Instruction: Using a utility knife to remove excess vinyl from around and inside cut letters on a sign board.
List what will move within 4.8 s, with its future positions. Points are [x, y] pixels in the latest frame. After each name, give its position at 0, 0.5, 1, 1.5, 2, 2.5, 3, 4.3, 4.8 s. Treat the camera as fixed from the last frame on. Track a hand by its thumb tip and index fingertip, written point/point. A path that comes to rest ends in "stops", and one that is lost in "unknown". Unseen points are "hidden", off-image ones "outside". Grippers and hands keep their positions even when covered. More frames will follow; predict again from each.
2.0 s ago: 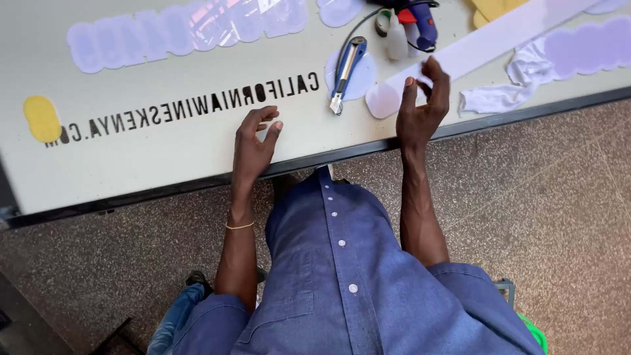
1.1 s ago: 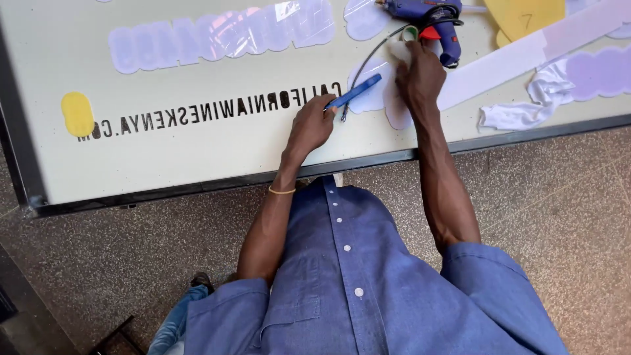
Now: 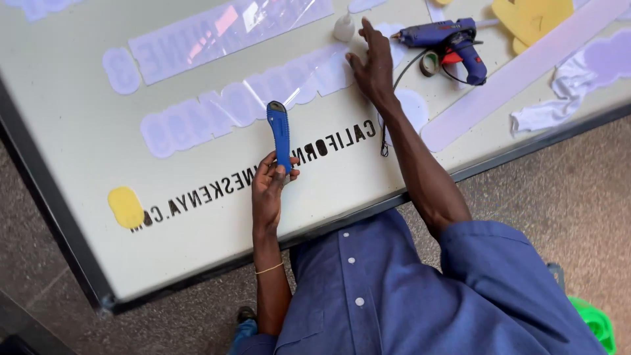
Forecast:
blue utility knife: [281, 136] [305, 129] [327, 138] [396, 153] [426, 148] [375, 145] [356, 125] [365, 121] [336, 113]
left hand: [282, 167]/[281, 151] [303, 160]/[304, 144] [318, 165]/[314, 144] [355, 178]/[352, 162] [332, 180]/[326, 165] [324, 160]/[319, 150] [325, 152]/[321, 149] [325, 149]/[321, 145] [321, 148]/[322, 146]
right hand: [348, 56]/[366, 17] [367, 71]/[375, 59] [344, 144]/[335, 120] [378, 153]/[376, 135] [407, 142]/[419, 131] [361, 147]/[365, 134] [343, 131]/[345, 123] [347, 133]/[342, 118] [337, 124]/[324, 126]

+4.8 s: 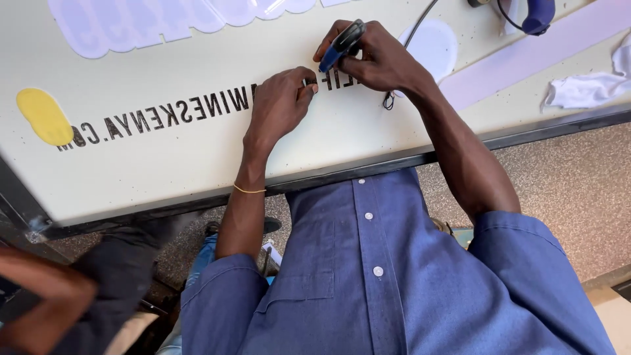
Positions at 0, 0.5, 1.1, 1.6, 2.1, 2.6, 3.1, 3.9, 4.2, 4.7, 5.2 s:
blue utility knife: [340, 46] [340, 34] [413, 38] [395, 64] [364, 55] [358, 56] [360, 52] [403, 56] [390, 57] [445, 79] [423, 77]
left hand: [311, 85]/[313, 82] [312, 86]/[313, 80] [321, 86]/[320, 74] [320, 80]/[320, 68] [317, 77]/[321, 67] [313, 77]/[318, 68] [315, 74]/[315, 66] [326, 85]/[331, 87] [324, 101]/[333, 93] [309, 71]/[311, 60] [300, 78]/[302, 73]
right hand: [338, 60]/[319, 59] [339, 34]/[340, 33] [376, 40]/[387, 22] [350, 71]/[373, 45] [331, 59]/[341, 59] [332, 56]/[340, 65] [333, 56]/[351, 86] [365, 58]/[375, 60] [358, 60]/[372, 47] [418, 63]/[437, 49] [393, 71]/[406, 59]

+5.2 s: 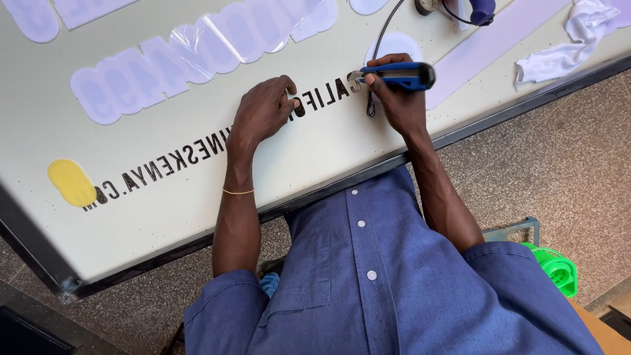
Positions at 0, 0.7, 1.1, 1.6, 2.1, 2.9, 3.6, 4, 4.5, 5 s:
blue utility knife: [394, 76] [395, 69] [396, 67] [390, 66] [406, 57] [409, 96] [420, 90] [401, 97] [282, 108] [287, 112]
left hand: [289, 103]/[290, 99] [293, 100]/[290, 97] [294, 99]/[290, 97] [294, 99]/[291, 97] [298, 97]/[295, 96] [309, 106]/[301, 95] [317, 134]/[313, 107] [254, 142]/[248, 113] [254, 137]/[252, 112] [255, 135]/[252, 111]
right hand: [367, 77]/[377, 65] [365, 64]/[378, 61] [367, 64]/[380, 63] [360, 67]/[370, 62] [374, 55]/[380, 54] [387, 100]/[396, 83] [398, 89]/[409, 74] [372, 93]/[374, 93] [264, 105]/[266, 85] [268, 111]/[274, 93]

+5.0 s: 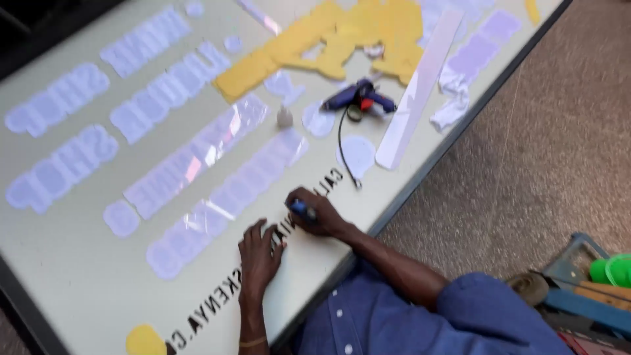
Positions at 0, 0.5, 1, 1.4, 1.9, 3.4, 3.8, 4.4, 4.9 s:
left hand: [284, 244]/[276, 228] [285, 240]/[282, 239] [286, 239]/[282, 238] [285, 244]/[281, 237] [285, 244]/[281, 237] [286, 247]/[280, 243] [286, 247]/[280, 245] [284, 246]/[279, 238] [299, 241]/[286, 225]
right hand: [289, 214]/[288, 201] [292, 209]/[289, 200] [288, 213]/[287, 195] [288, 205]/[289, 193] [289, 203]/[289, 188] [283, 217]/[290, 214] [285, 212]/[292, 212] [278, 215]/[292, 212] [275, 215]/[292, 215]

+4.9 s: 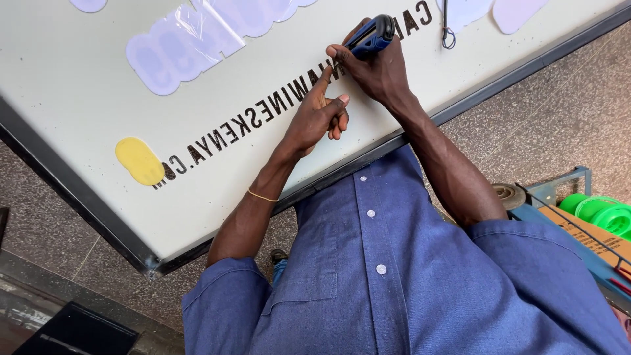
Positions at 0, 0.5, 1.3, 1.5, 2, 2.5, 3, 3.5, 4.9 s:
blue utility knife: [367, 39] [362, 42] [372, 39] [391, 36] [351, 65] [307, 77] [294, 70] [289, 74] [288, 72]
left hand: [347, 96]/[329, 65] [344, 92]/[337, 68] [343, 92]/[337, 67] [305, 71]/[297, 70] [271, 76]/[266, 86] [260, 106]/[262, 106] [269, 93]/[264, 101] [289, 130]/[272, 100] [299, 122]/[278, 99]
right hand: [327, 46]/[347, 54] [325, 50]/[346, 55] [335, 41]/[348, 47] [352, 31]/[361, 29] [317, 88]/[326, 77] [276, 96]/[284, 83] [262, 92]/[284, 86] [263, 93]/[280, 87] [270, 96]/[279, 97]

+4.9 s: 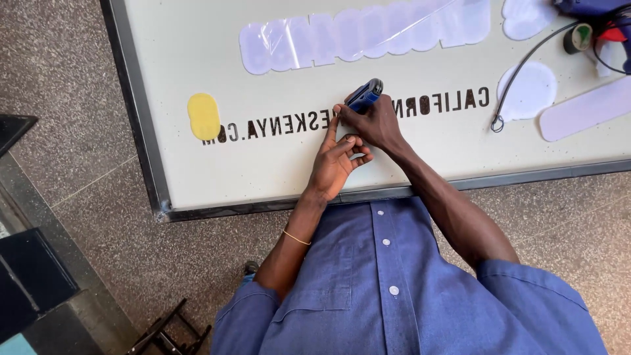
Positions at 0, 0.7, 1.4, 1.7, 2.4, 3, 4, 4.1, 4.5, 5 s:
blue utility knife: [362, 98] [373, 101] [367, 106] [362, 114] [397, 82] [406, 81] [400, 83] [403, 83] [405, 86] [380, 107]
left hand: [352, 140]/[338, 117] [348, 144]/[337, 123] [329, 133]/[326, 127] [320, 132]/[316, 125] [348, 137]/[345, 132] [334, 106]/[336, 96] [336, 110]/[341, 100] [337, 111]/[342, 102] [336, 116]/[342, 99] [322, 116]/[330, 109]
right hand: [339, 109]/[344, 113] [344, 105]/[352, 115] [337, 123]/[337, 111] [335, 134]/[332, 119] [368, 81]/[373, 75] [372, 73]/[385, 64] [377, 78]/[389, 64] [382, 77]/[393, 68] [381, 77]/[393, 66] [349, 106]/[360, 100]

